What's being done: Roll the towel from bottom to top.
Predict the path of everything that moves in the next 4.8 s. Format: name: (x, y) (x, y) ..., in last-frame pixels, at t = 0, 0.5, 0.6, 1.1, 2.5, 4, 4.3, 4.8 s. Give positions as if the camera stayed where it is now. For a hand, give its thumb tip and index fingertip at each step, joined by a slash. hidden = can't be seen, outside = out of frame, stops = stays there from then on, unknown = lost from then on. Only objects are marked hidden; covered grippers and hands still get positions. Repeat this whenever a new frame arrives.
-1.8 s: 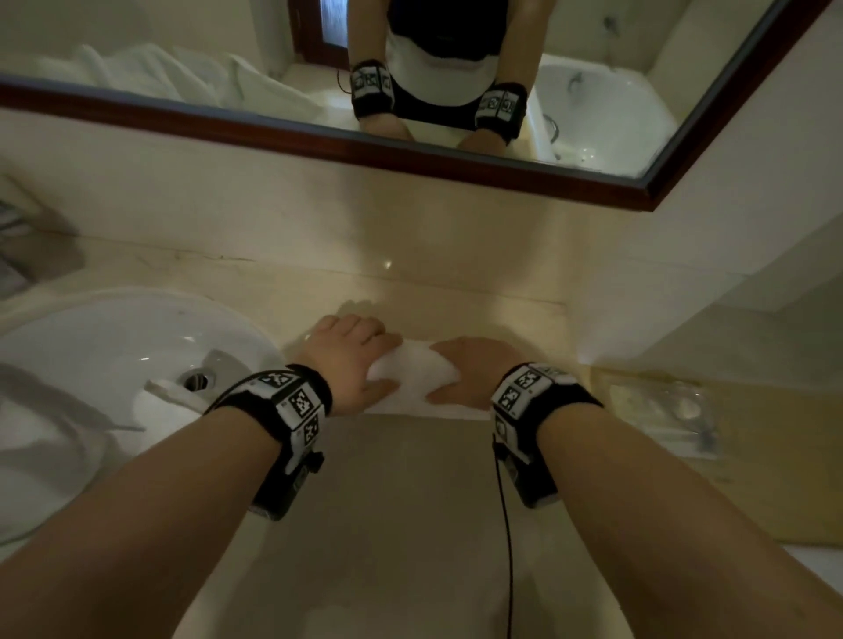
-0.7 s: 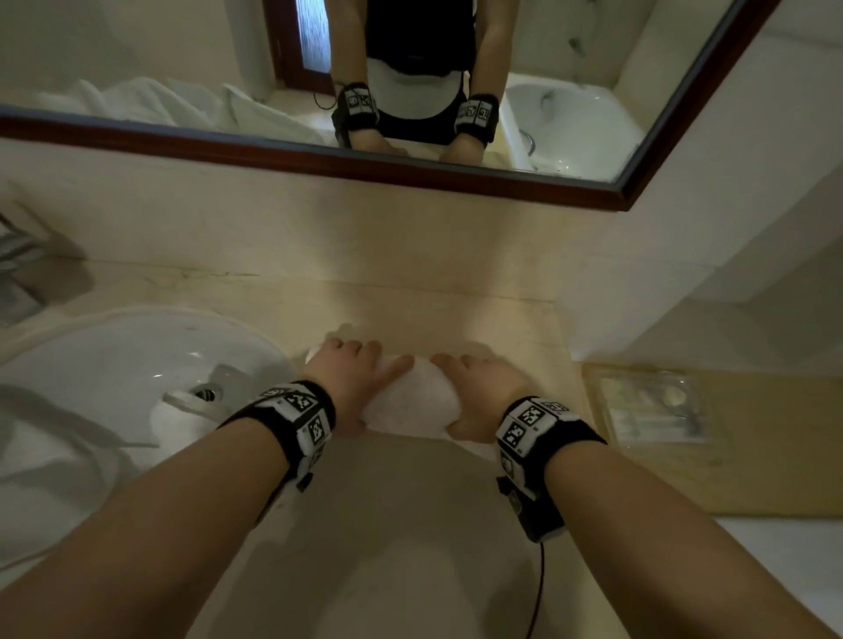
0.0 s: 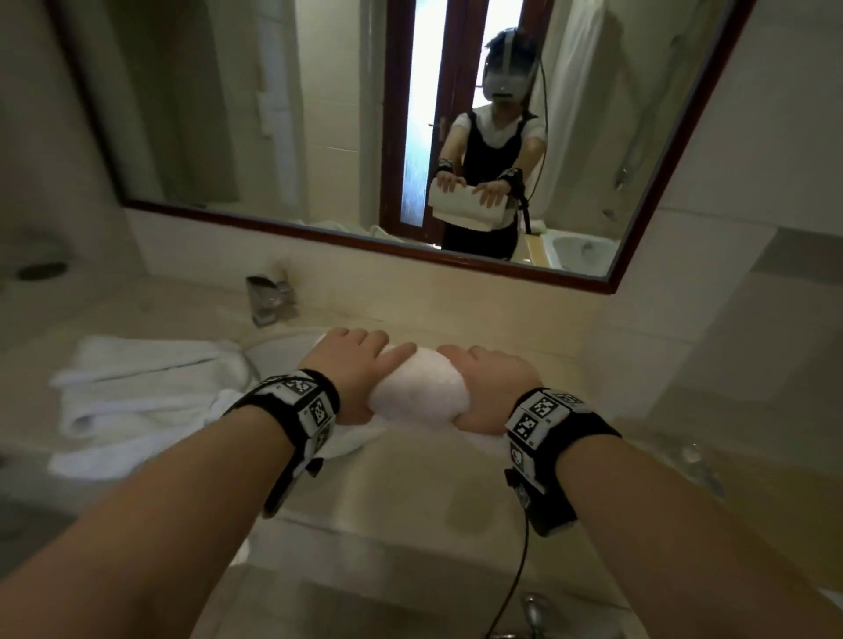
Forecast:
rolled white towel: (419, 386) (220, 355) (182, 351) (123, 329) (225, 285) (229, 317) stops
left hand: (386, 401)/(416, 337) (79, 393)/(121, 301) outside/(44, 292) outside (153, 258)/(172, 233) (153, 275)/(158, 274) (162, 258)/(157, 266) (176, 280)/(190, 264)
right hand: (447, 411)/(441, 353) (178, 396)/(159, 303) (108, 389)/(88, 291) (32, 344)/(29, 266) (182, 270)/(194, 238) (203, 303)/(211, 273) (201, 299)/(200, 273) (197, 286)/(195, 266)

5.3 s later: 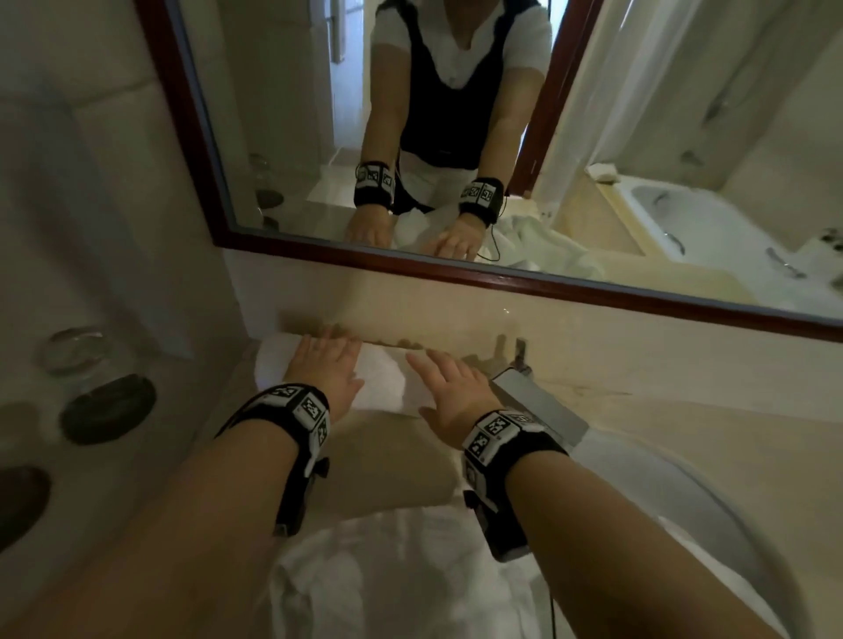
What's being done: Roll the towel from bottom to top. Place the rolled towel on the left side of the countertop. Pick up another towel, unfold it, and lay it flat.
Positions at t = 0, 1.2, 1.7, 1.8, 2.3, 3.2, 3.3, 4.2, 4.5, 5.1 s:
rolled white towel: (377, 377) (342, 368) stops
white textured towel with embossed logo: (722, 577) (722, 577) (722, 577) (722, 577) (707, 599) (677, 578) (759, 570) outside outside outside
left hand: (360, 373)/(356, 331) outside outside outside outside outside outside outside outside unknown
right hand: (421, 402)/(408, 347) outside outside outside outside outside outside outside outside unknown

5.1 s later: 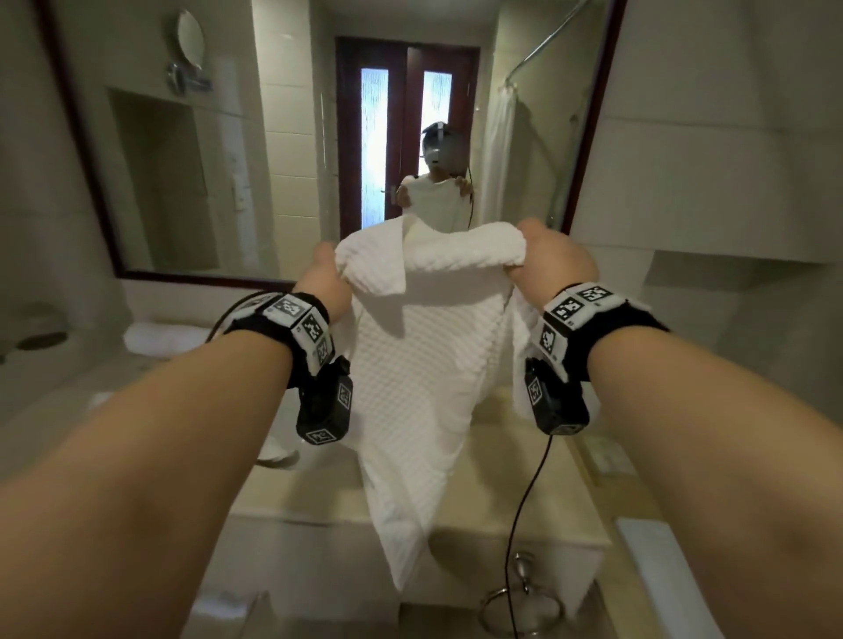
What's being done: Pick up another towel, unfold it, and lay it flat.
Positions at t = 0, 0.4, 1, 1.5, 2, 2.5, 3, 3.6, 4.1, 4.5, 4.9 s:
white textured towel with embossed logo: (421, 369) (405, 434) (424, 463) (459, 412) (449, 425) (455, 436) (473, 457) (491, 440) (471, 434) (462, 427) (474, 431)
left hand: (348, 273)/(335, 258) (380, 311)/(339, 244) (406, 316)/(368, 254) (434, 324)/(416, 284) (427, 353)/(418, 328) (439, 382)/(442, 383) (472, 430)/(475, 411) (474, 413)/(474, 397) (426, 388)/(425, 364) (398, 358)/(391, 349) (437, 382)/(436, 367)
right hand: (506, 254)/(514, 236) (545, 258)/(557, 255) (572, 272)/(571, 268) (539, 291)/(536, 291) (500, 338)/(501, 344) (498, 380)/(502, 374) (524, 437)/(533, 426) (544, 394)/(544, 389) (519, 386)/(531, 375) (515, 392)/(541, 374) (519, 374)/(535, 370)

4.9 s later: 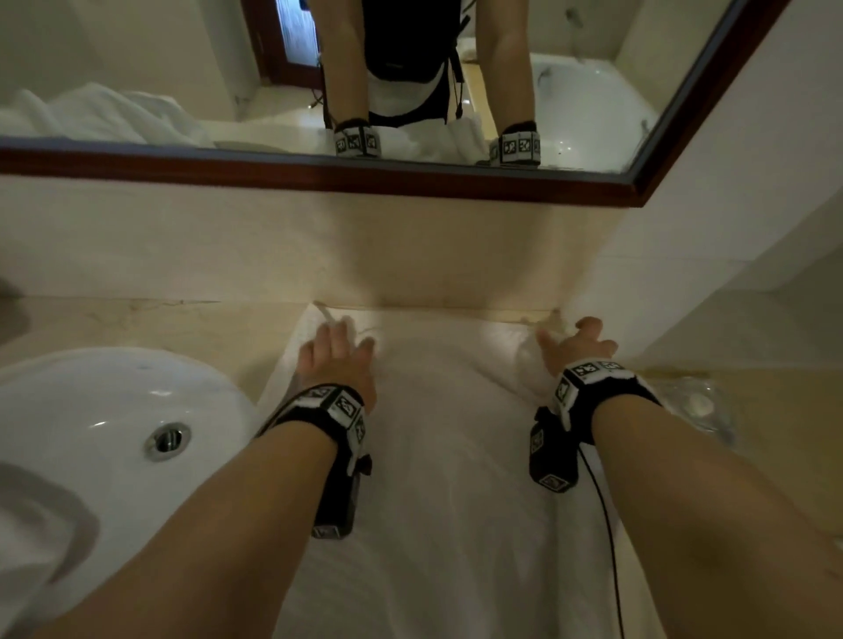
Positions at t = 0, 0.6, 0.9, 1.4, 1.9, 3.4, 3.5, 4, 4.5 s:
white textured towel with embossed logo: (441, 468) (436, 461) (400, 465) (415, 460) (404, 469) (478, 522) (477, 519) (469, 560) outside
left hand: (363, 373)/(364, 329) (319, 372)/(332, 327) (242, 333)/(236, 318) (302, 357)/(287, 329) (267, 331)/(263, 309) (499, 500)/(480, 399) (498, 500)/(481, 399) (462, 507)/(439, 437) outside
right hand: (539, 342)/(571, 326) (494, 370)/(497, 333) (488, 379)/(489, 347) (485, 375)/(485, 345) (484, 373)/(485, 348) (645, 457)/(642, 449) (643, 454)/(640, 446) (580, 543)/(609, 576) outside

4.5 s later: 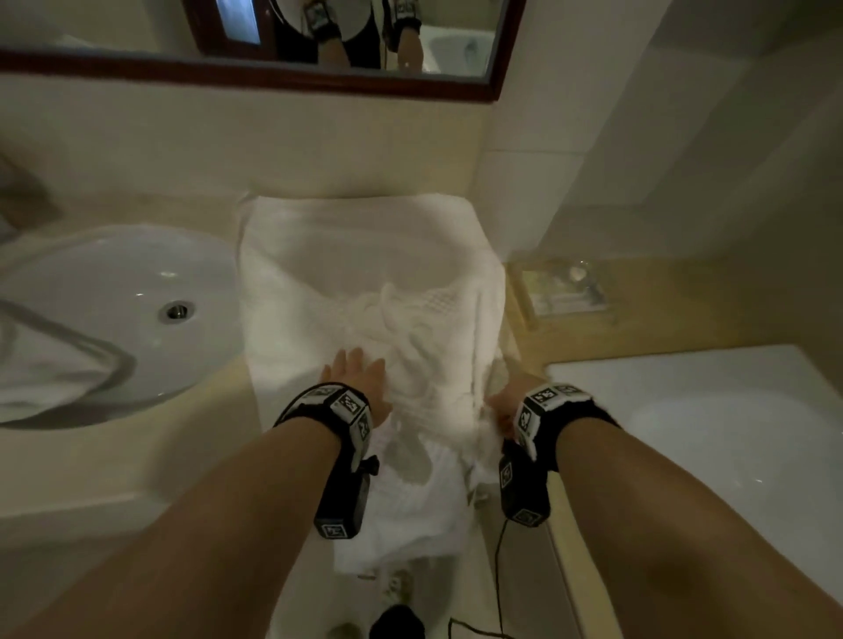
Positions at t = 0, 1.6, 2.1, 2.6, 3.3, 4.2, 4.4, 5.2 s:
white textured towel with embossed logo: (382, 353) (376, 338) (378, 347) (376, 353) (378, 357) (358, 352) (350, 350) (381, 360)
left hand: (391, 399)/(381, 355) (412, 505)/(388, 430) (383, 478)/(394, 406) (333, 448)/(323, 402) (276, 439)/(257, 400) (238, 242)/(246, 217) (237, 228)/(234, 200) (314, 222)/(281, 202)
right hand: (495, 407)/(507, 388) (531, 465)/(536, 461) (630, 459)/(635, 455) (492, 445)/(492, 404) (463, 412)/(469, 389) (340, 241)/(346, 223) (302, 240)/(307, 220) (409, 233)/(432, 213)

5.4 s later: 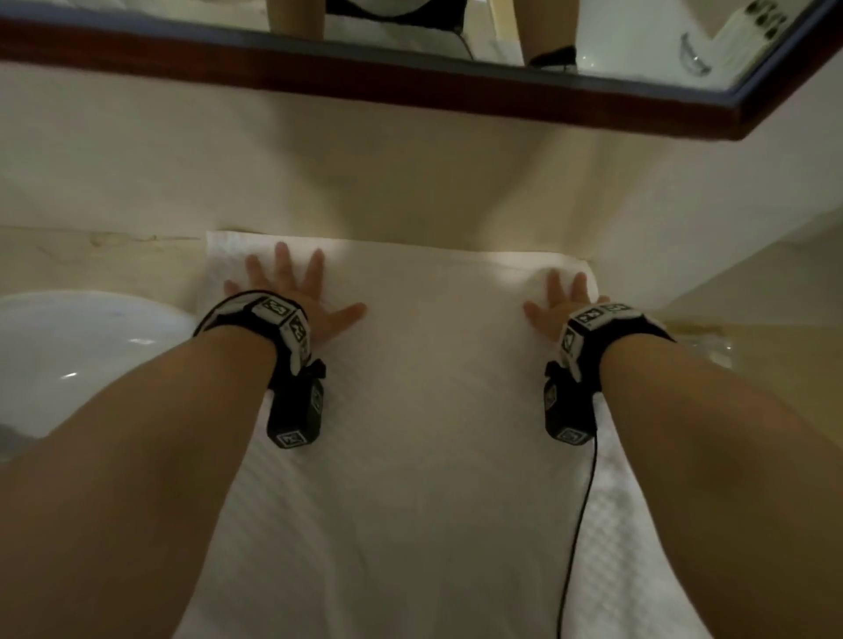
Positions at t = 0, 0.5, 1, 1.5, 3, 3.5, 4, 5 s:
white textured towel with embossed logo: (421, 441) (421, 441) (421, 441) (421, 441) (414, 472) (408, 519) (417, 557) (417, 557)
left hand: (366, 305)/(314, 250) (356, 435)/(313, 347) (377, 533)/(330, 431) (341, 628)/(292, 527) outside outside outside outside
right hand: (521, 310)/(549, 273) (502, 446)/(524, 368) (502, 464)/(526, 371) (501, 576)/(507, 461) unknown

